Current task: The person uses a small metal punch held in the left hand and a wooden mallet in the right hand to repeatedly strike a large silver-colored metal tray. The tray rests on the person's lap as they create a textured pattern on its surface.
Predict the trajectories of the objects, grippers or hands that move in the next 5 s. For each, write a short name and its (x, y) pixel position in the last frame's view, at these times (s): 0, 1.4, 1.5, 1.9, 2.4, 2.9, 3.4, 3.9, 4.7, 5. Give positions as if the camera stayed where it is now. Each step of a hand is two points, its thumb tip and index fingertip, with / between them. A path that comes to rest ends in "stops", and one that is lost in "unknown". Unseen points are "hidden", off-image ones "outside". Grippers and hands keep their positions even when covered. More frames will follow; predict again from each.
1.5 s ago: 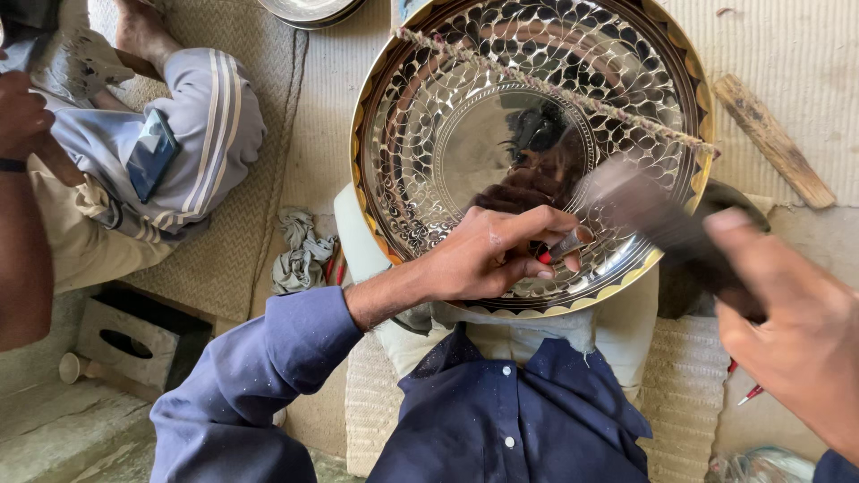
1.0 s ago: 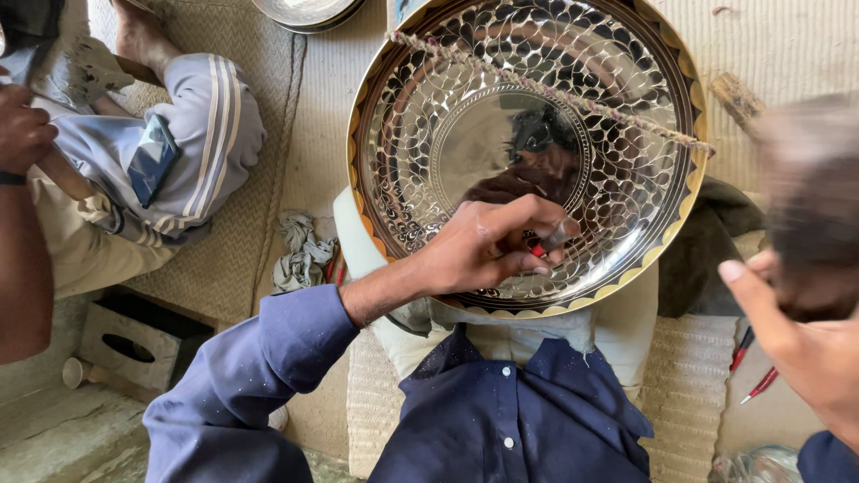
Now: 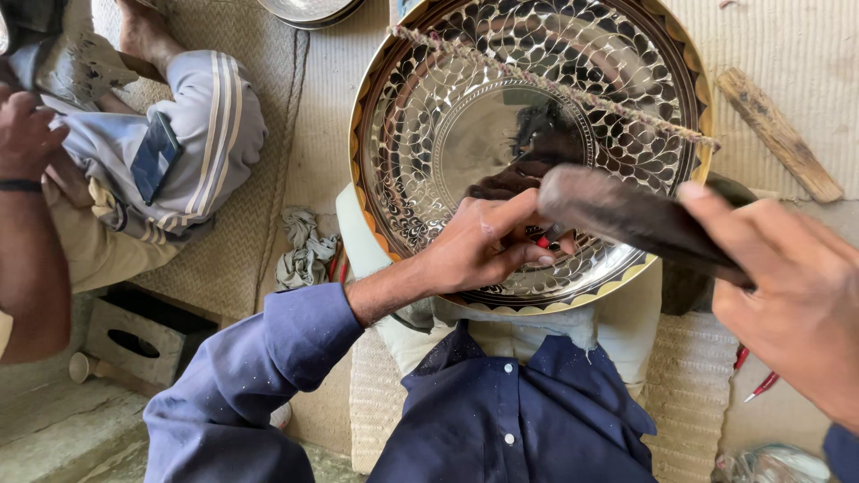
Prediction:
small metal punch with red band: (552, 235) (541, 221) (534, 211) (545, 221) (548, 214) (546, 216) (555, 210) (552, 214) (541, 211) (563, 265)
dark wooden mallet: (644, 220) (667, 215) (688, 202) (716, 179) (718, 151) (655, 198) (765, 146) (685, 198) (737, 303) (756, 325)
left hand: (550, 256)/(573, 214) (544, 239)/(561, 210) (538, 234)/(548, 189) (535, 242)/(555, 203) (541, 237)/(547, 194) (534, 226)/(554, 194) (536, 229)/(558, 185) (536, 230)/(563, 187) (542, 249)/(561, 185) (539, 299)/(593, 241)
right hand: (714, 265)/(715, 173) (721, 275)/(717, 190) (738, 265)/(745, 189) (727, 248)/(751, 206) (716, 240)/(770, 133) (716, 251)/(707, 155) (734, 244)/(746, 224) (755, 243)/(756, 209) (646, 311)/(737, 272) (660, 360)/(726, 322)

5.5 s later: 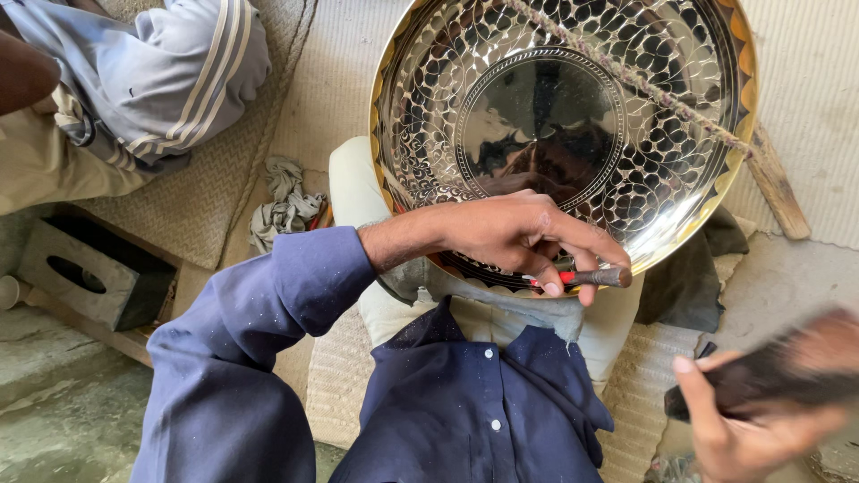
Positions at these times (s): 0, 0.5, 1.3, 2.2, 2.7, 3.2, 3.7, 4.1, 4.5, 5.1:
small metal punch with red band: (589, 278) (589, 278) (589, 280) (588, 279) (597, 263) (590, 225) (592, 242) (590, 245) stops
dark wooden mallet: (772, 373) (681, 311) (699, 313) (799, 317) (728, 307) (757, 331) (777, 358) (684, 253) (674, 258) (683, 263)
left hand: (558, 301)/(631, 264) (559, 301)/(636, 260) (560, 301)/(635, 265) (560, 299)/(634, 267) (565, 289)/(635, 244) (573, 260)/(611, 201) (572, 273)/(621, 223) (565, 273)/(621, 220) (570, 273)/(615, 227) (568, 271)/(612, 234)
right hand: (695, 362)/(796, 349) (694, 354)/(740, 323) (726, 361)/(763, 314) (729, 355)/(782, 306) (738, 349)/(766, 320) (655, 320)/(719, 307) (722, 319)/(753, 320) (699, 308)/(735, 248) (704, 319)/(739, 248) (725, 323)/(759, 254)

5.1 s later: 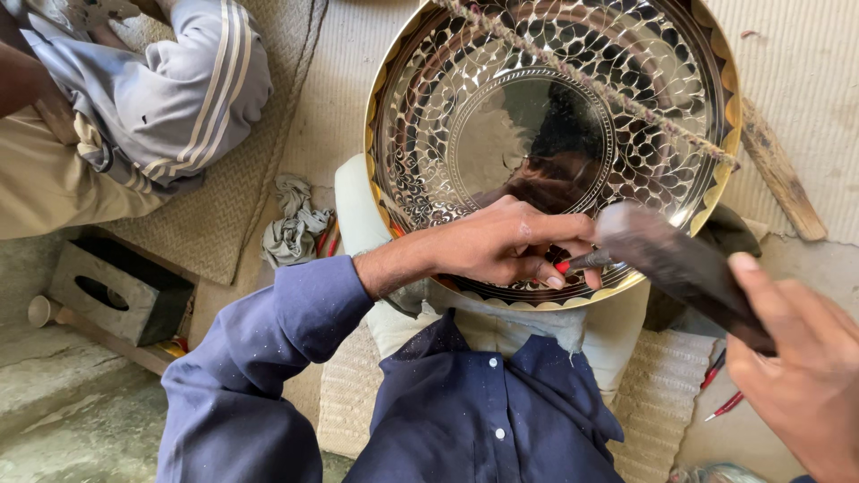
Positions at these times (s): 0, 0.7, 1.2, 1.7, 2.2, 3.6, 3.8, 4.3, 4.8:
small metal punch with red band: (584, 262) (586, 256) (586, 244) (584, 236) (582, 239) (585, 243) (579, 247) (581, 213) (583, 230)
dark wooden mallet: (686, 272) (779, 261) (795, 253) (794, 317) (673, 236) (698, 250) (690, 256) (737, 264) (778, 339)
left hand: (565, 284)/(607, 248) (564, 282)/(617, 237) (561, 278)/(601, 224) (569, 270)/(605, 213) (567, 273)/(603, 216) (567, 269)/(612, 222) (569, 270)/(607, 225) (575, 251)/(597, 192) (572, 264)/(607, 208)
right hand: (731, 333)/(762, 264) (732, 345)/(791, 275) (726, 309)/(759, 294) (746, 305)/(767, 305) (709, 288)/(759, 207) (752, 290)/(783, 218) (753, 290)/(776, 225) (677, 299)/(723, 265) (740, 301)/(759, 308)

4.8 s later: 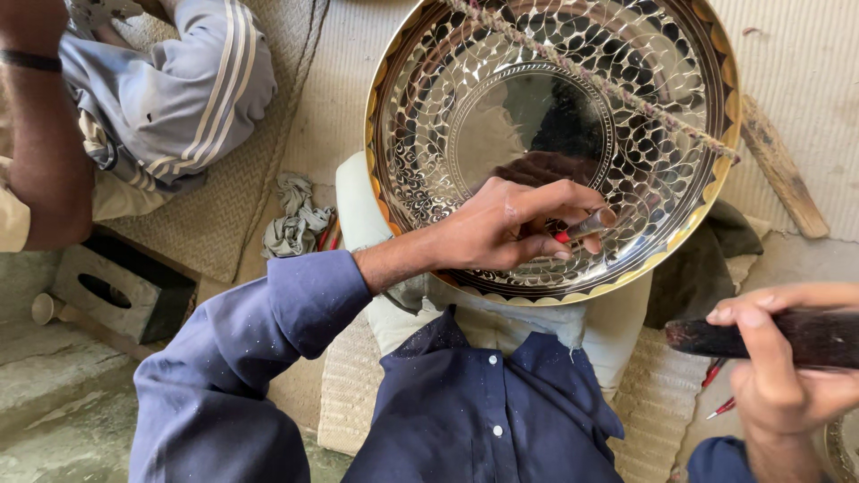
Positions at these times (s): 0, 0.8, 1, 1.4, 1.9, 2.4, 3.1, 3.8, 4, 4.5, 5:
small metal punch with red band: (581, 228) (581, 230) (582, 231) (585, 234) (584, 233) (589, 223) (585, 240) (593, 241) (593, 241) (590, 243) (590, 226)
dark wooden mallet: (778, 338) (680, 218) (687, 216) (687, 224) (687, 228) (715, 227) (675, 240) (790, 218) (779, 228) (697, 250) (849, 250)
left hand: (570, 263)/(605, 205) (568, 260)/(603, 205) (566, 259)/(603, 205) (567, 258)/(608, 207) (568, 260)/(610, 208) (574, 255)/(609, 202) (576, 265)/(626, 222) (562, 256)/(618, 219) (561, 257)/(617, 217) (547, 248)/(625, 215) (576, 253)/(616, 203)
right hand: (740, 299)/(759, 306) (711, 285)/(743, 197) (708, 282)/(743, 195) (720, 282)/(747, 198) (744, 284)/(782, 212) (753, 291)/(775, 249) (726, 294)/(759, 226) (740, 290)/(803, 225) (750, 287)/(801, 231) (758, 304)/(788, 231) (750, 292)/(798, 256)

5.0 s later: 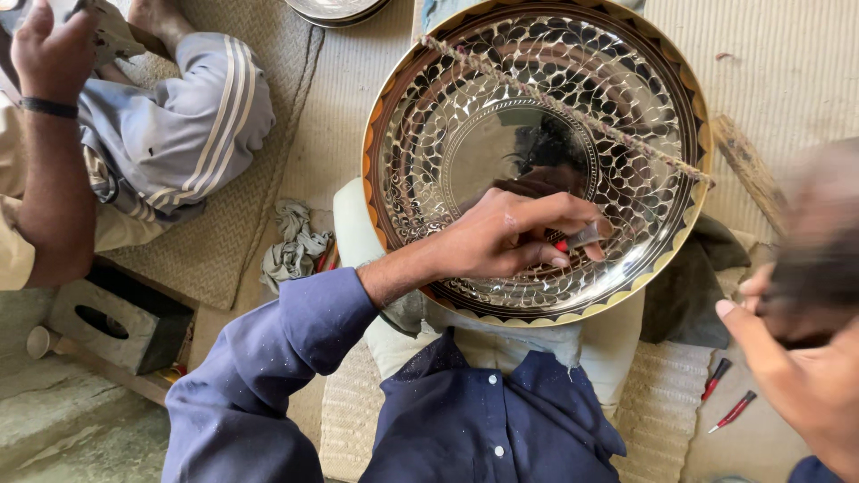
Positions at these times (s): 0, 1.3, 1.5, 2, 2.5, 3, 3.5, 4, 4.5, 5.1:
small metal punch with red band: (581, 237) (592, 259) (592, 258) (590, 257) (592, 256) (592, 257) (592, 244) (584, 221) (636, 282) (628, 305)
dark wooden mallet: (819, 255) (704, 267) (746, 261) (690, 265) (748, 265) (713, 280) (819, 340) (729, 281) (765, 392) (818, 455)
left hand: (569, 263)/(604, 215) (568, 274)/(620, 238) (568, 273)/(618, 238) (564, 268)/(618, 241) (569, 270)/(622, 237) (569, 268)/(622, 237) (573, 266)/(618, 220) (582, 249)/(611, 206) (607, 311)/(685, 266) (588, 309)/(666, 294)
right hand: (733, 297)/(774, 262) (703, 322)/(738, 276) (707, 323)/(752, 268) (730, 328)/(763, 263) (745, 330)/(818, 272) (746, 330)/(782, 272) (768, 329)/(791, 328) (702, 334)/(792, 282) (661, 394)/(714, 388) (733, 412)/(830, 428)

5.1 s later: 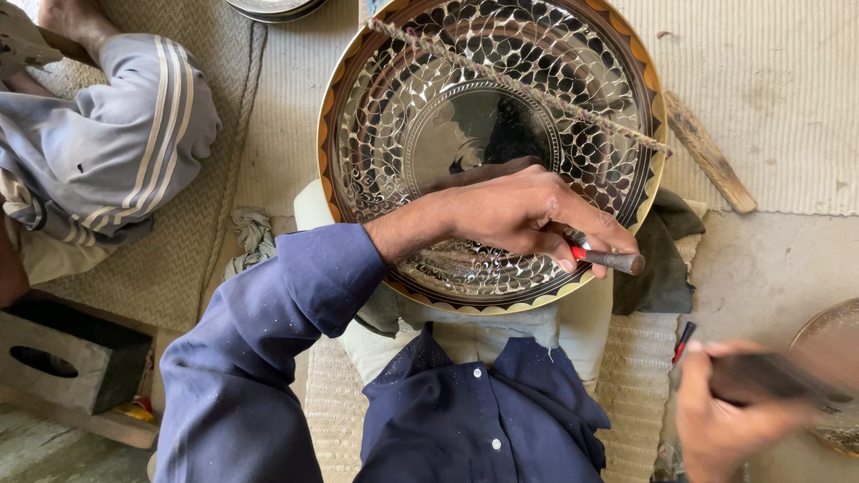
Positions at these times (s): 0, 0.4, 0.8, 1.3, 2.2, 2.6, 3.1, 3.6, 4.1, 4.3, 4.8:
small metal punch with red band: (605, 259) (605, 260) (604, 261) (603, 261) (603, 258) (605, 248) (587, 222) (578, 241) stops
dark wooden mallet: (785, 376) (746, 307) (752, 304) (719, 297) (748, 299) (714, 284) (734, 316) (770, 295) (667, 270) (662, 269) (748, 260)
left hand: (568, 270)/(639, 242) (568, 267)/(637, 248) (567, 266)/(637, 249) (564, 264)/(637, 245) (573, 267)/(643, 241) (571, 266)/(641, 235) (564, 259)/(616, 191) (555, 265)/(608, 220) (553, 266)/(608, 219) (555, 263)/(609, 218) (552, 262)/(606, 225)
right hand: (707, 352)/(793, 347) (702, 342)/(769, 319) (712, 336)/(767, 313) (719, 340)/(779, 307) (736, 340)/(792, 310) (743, 337)/(771, 314) (634, 313)/(717, 296) (696, 319)/(794, 304) (704, 323)/(715, 265) (701, 321)/(713, 267) (701, 312)/(761, 251)

